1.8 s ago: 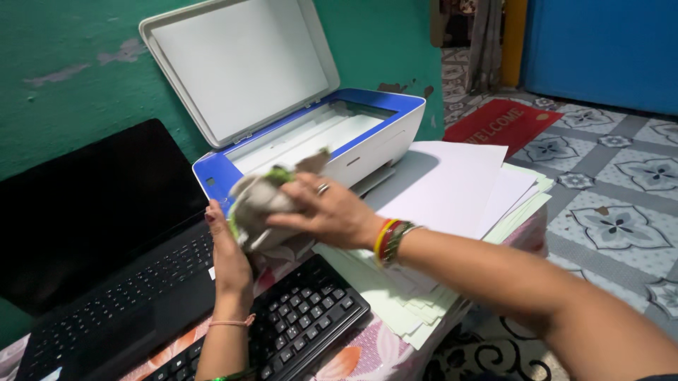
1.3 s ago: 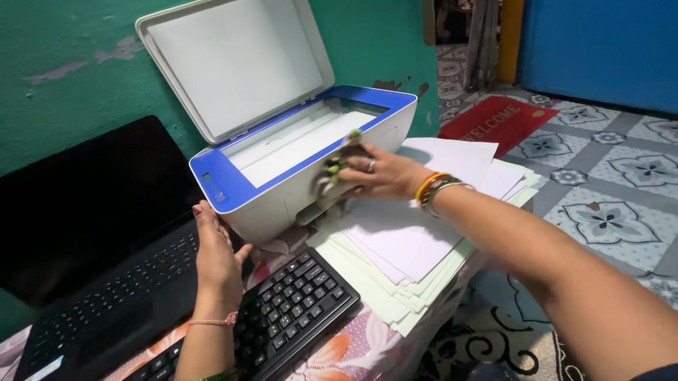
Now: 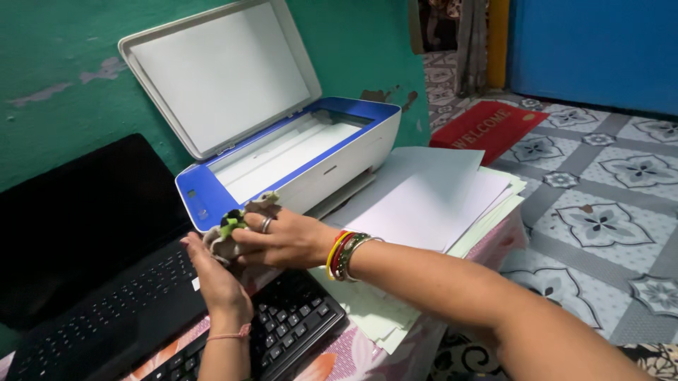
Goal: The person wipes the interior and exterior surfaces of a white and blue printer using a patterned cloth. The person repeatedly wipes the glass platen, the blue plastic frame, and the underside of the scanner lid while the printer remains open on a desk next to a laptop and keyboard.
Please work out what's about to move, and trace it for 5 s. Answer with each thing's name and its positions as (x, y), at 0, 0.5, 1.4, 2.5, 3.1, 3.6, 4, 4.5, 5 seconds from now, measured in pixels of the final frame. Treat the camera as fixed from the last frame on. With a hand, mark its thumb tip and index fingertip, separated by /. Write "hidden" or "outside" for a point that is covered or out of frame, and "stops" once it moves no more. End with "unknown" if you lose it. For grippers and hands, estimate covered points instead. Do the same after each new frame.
patterned white and green cloth: (233, 231) (340, 169) (359, 122) (209, 206) (292, 161) (352, 112) (264, 75) (190, 61) (256, 46)
left hand: (184, 239)/(214, 216) (185, 238)/(200, 223) (223, 219)/(193, 206) (176, 307)/(135, 258) (204, 278)/(159, 233) (216, 198)/(182, 185) (223, 150)/(183, 126) (234, 150)/(197, 126) (225, 151)/(191, 142)
right hand: (265, 259)/(245, 259) (359, 182)/(348, 187) (368, 141)/(360, 122) (231, 195)/(232, 185) (309, 155)/(319, 144) (375, 109)/(371, 101) (255, 75)/(278, 58) (213, 83)/(195, 79) (233, 82)/(252, 42)

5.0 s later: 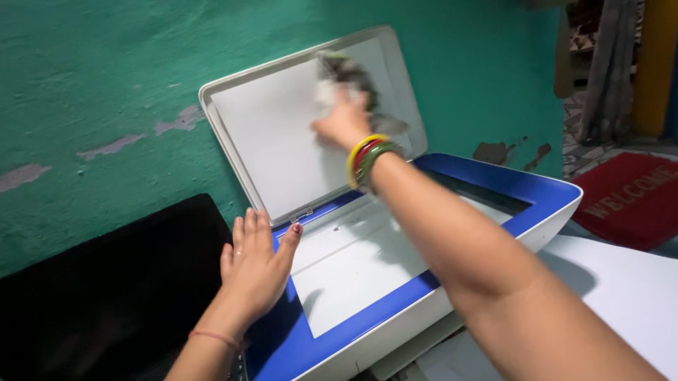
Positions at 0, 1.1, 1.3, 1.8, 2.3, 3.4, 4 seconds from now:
patterned white and green cloth: (347, 87) (267, 153) (292, 175) (377, 170) (272, 223) (266, 246) (420, 199)
left hand: (297, 229)/(257, 209) (262, 231)/(224, 224) (265, 236)/(226, 224) (247, 227)/(226, 216) (242, 227)/(229, 218) (203, 232)/(214, 227) (216, 231)/(244, 242)
right hand: (315, 130)/(343, 82) (281, 176)/(263, 168) (296, 189)/(289, 189) (391, 178)/(398, 174) (267, 255)/(264, 247) (275, 269)/(282, 255) (426, 217)/(430, 216)

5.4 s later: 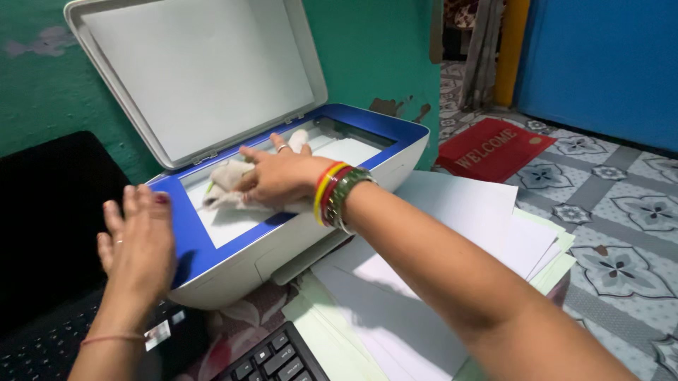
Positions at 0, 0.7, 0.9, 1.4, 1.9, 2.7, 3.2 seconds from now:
patterned white and green cloth: (235, 182) (227, 173) (196, 191) (304, 137) (197, 191) (183, 187) (319, 137)
left hand: (160, 198)/(141, 186) (169, 210)/(142, 196) (146, 213)/(133, 198) (109, 221)/(127, 200) (111, 217)/(142, 210) (125, 217)/(129, 212) (43, 249)/(144, 227)
right hand: (247, 202)/(236, 192) (225, 194)/(220, 185) (193, 222)/(189, 209) (284, 162)/(292, 151) (186, 213)/(199, 200) (177, 220)/(183, 202) (294, 163)/(312, 155)

